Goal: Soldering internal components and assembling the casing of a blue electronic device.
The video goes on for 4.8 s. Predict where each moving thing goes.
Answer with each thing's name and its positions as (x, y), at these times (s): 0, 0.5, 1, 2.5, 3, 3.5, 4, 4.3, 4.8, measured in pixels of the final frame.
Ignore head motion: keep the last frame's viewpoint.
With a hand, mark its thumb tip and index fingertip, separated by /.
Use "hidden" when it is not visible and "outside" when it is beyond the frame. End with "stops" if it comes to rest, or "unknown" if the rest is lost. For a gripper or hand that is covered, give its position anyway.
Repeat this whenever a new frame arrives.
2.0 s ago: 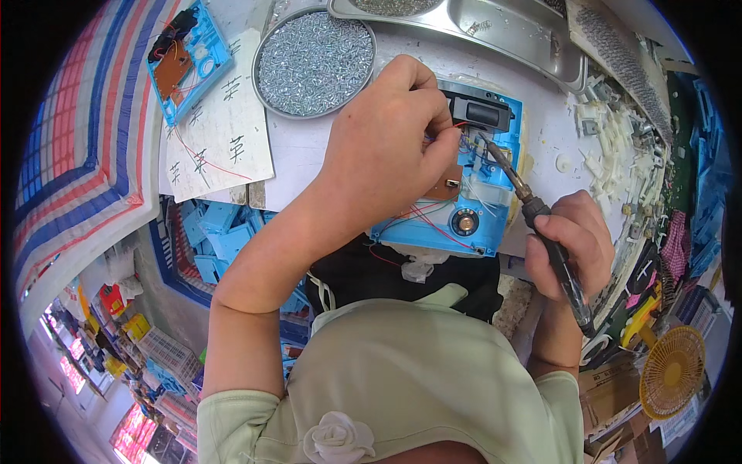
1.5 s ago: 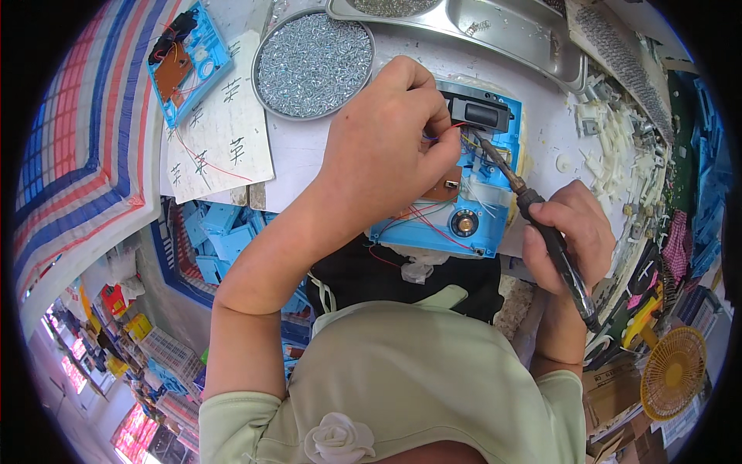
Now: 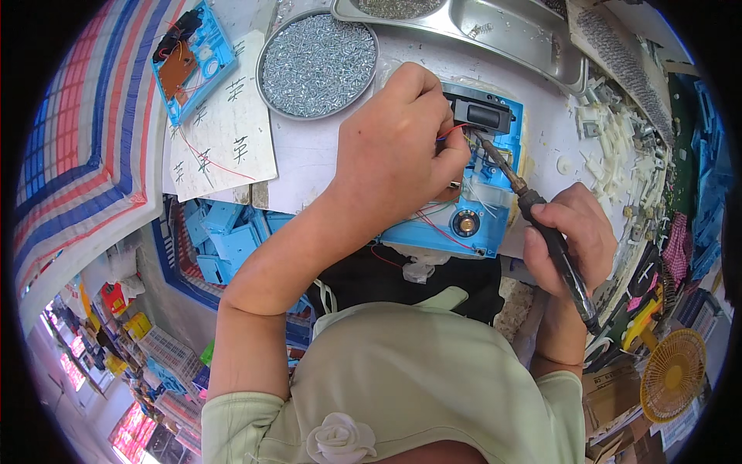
soldering iron: (537, 212) (557, 225) (603, 220) (555, 262) (547, 257) (566, 260) (558, 259) stops
left hand: (449, 132)/(436, 129) (449, 136)/(440, 124) (477, 190)/(480, 182) (450, 201)/(458, 196) (450, 201)/(456, 197) (452, 202)/(455, 196) (453, 206)/(459, 199) (453, 206)/(456, 201) (452, 209)/(463, 200)
right hand: (527, 225)/(541, 204) (546, 241)/(565, 221) (574, 241)/(603, 216) (541, 272)/(545, 256) (533, 263)/(534, 250) (560, 277)/(566, 257) (549, 273)/(553, 254) (552, 273)/(555, 255) (541, 269)/(544, 252)

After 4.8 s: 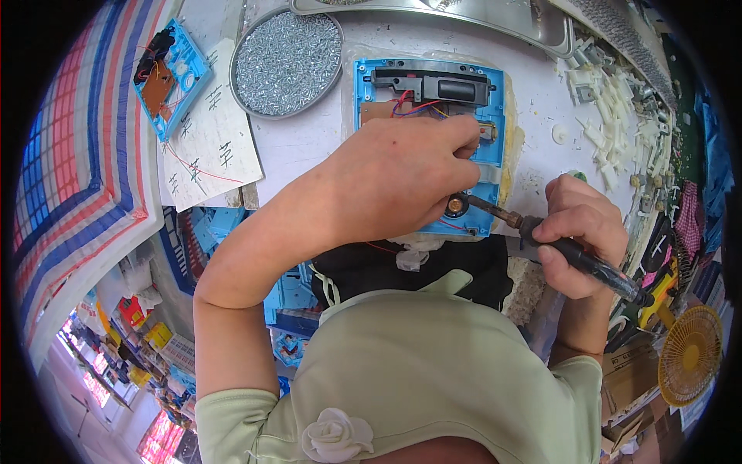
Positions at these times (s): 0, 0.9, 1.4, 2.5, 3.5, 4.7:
soldering iron: (550, 237) (641, 282) (682, 325) (686, 276) stops
left hand: (439, 191)/(450, 181) (436, 191)/(444, 180) (414, 186)/(434, 172) (451, 159)/(471, 132) (444, 122)/(441, 102) (449, 106)/(452, 72)
right hand: (541, 248)/(542, 230) (633, 302)/(643, 280) (680, 330)/(682, 327) (498, 135)/(510, 142) (680, 101)/(677, 103) unknown

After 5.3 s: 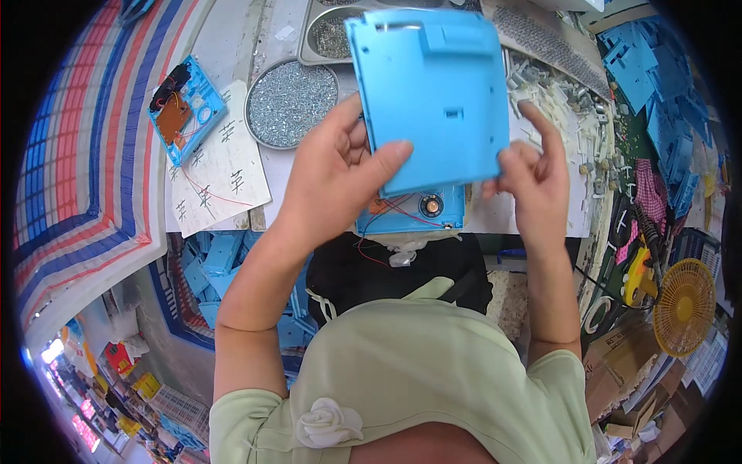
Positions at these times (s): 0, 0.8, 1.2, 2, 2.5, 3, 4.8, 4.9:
blue plastic back cover: (431, 100) (408, 163) (410, 164) (403, 158) stops
left hand: (405, 145)/(391, 98) (373, 197)/(350, 142) (351, 189)/(344, 151) (318, 114)/(306, 120) (371, 125)/(349, 127) (424, 195)/(427, 200) (290, 111)/(280, 119) (289, 109)/(279, 118)
right hand: (502, 149)/(519, 106) (452, 207)/(449, 161) (462, 210)/(448, 167) (316, 84)/(317, 77) (430, 111)/(428, 103) (439, 202)/(437, 183) (310, 88)/(315, 82) (307, 87)/(312, 83)

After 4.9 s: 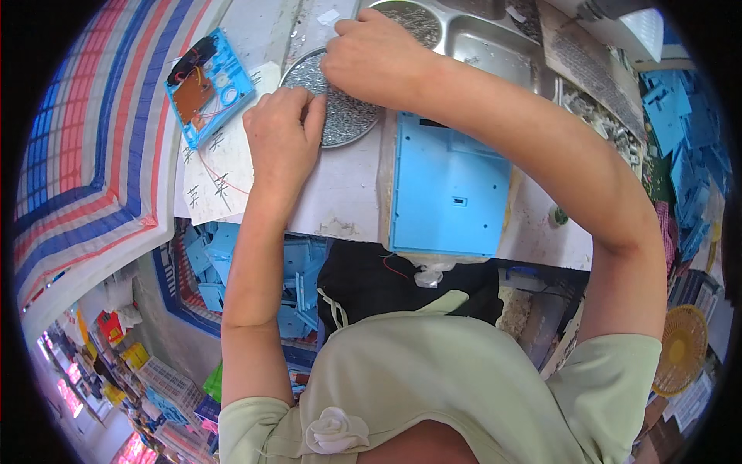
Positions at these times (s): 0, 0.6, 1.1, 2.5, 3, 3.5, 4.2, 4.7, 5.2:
gray electric screwdriver: (617, 7) hidden hidden hidden (640, 226) (621, 257) (627, 311) (591, 336) (584, 315)
left hand: (325, 102)/(313, 110) (362, 164)/(359, 165) (366, 168)/(361, 169) (442, 208)/(442, 200) (452, 216)/(463, 207) (440, 205)/(441, 190) (359, 118)/(352, 113) (461, 225)/(457, 215) (460, 224)/(465, 210)
right hand: (347, 81)/(352, 77) (474, 230)/(484, 217) (480, 243)/(483, 221) unknown

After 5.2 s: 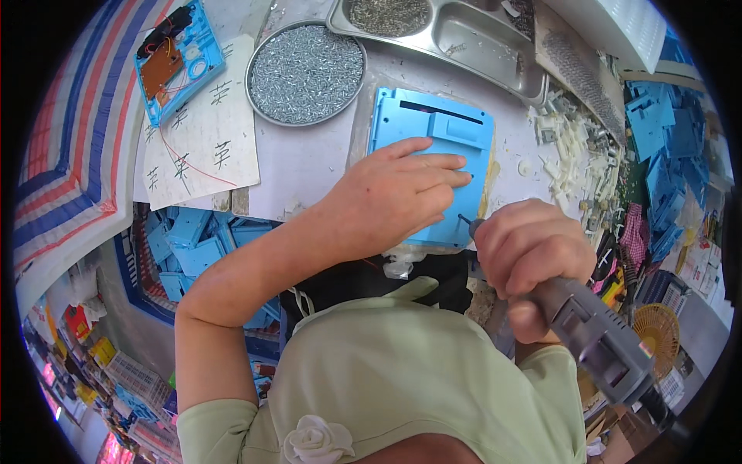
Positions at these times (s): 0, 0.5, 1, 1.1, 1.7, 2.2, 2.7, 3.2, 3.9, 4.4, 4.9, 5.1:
gray electric screwdriver: (574, 316) (635, 270) (661, 176) (628, 117) (641, 226) (618, 189) (511, 20) (494, 7) (573, 137) (523, 245) (475, 254) (459, 300)
left hand: (433, 214)/(440, 199) (436, 202)/(429, 188) (433, 204)/(439, 186) (431, 204)/(438, 185) (439, 198)/(441, 185) (406, 192)/(406, 164) (312, 81)/(305, 80) (317, 85)/(309, 84) (375, 161)/(370, 148) (377, 192)/(367, 182) (355, 196)/(339, 197) (366, 207)/(359, 200)
right hand: (496, 311)/(518, 286) (597, 302)/(591, 252) (633, 174)/(611, 146) (604, 113)/(582, 103) (664, 330)/(651, 241) (642, 284)/(591, 185) (462, 23)/(433, 5) (428, 6)/(418, 26) (632, 238)/(540, 95) (535, 325)/(472, 203) (346, 254)/(365, 219) (423, 367)/(413, 257)

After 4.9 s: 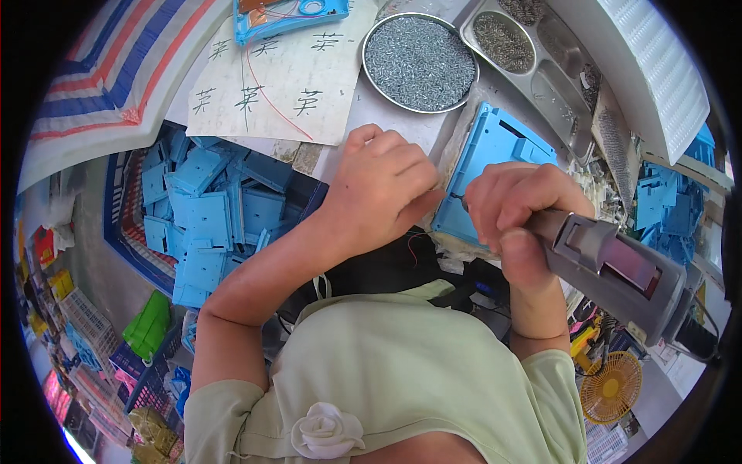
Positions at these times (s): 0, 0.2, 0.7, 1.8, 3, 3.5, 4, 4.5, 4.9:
blue plastic back cover: (493, 162) (493, 162) (493, 162) (493, 162) (493, 162) (493, 162) (493, 162) (285, 203) hidden
gray electric screwdriver: (591, 258) (620, 271) (586, 307) (649, 281) (658, 242) (648, 150) (681, 191) (676, 285) (678, 251)
left hand: (433, 192)/(425, 187) (441, 204)/(444, 196) (418, 199)/(449, 151) (481, 202)/(505, 188) (454, 244)/(483, 230) (447, 249)/(470, 235) (468, 231)/(490, 211) (255, 181)/(241, 146) (214, 53)/(207, 53)
right hand: (483, 239)/(505, 214) (601, 311)/(578, 249) (532, 333)/(534, 287) (639, 268)/(628, 245) (662, 262)/(647, 212) (638, 140)/(591, 121) (698, 220)/(669, 158) (692, 304)/(693, 277) (683, 250)/(683, 210)

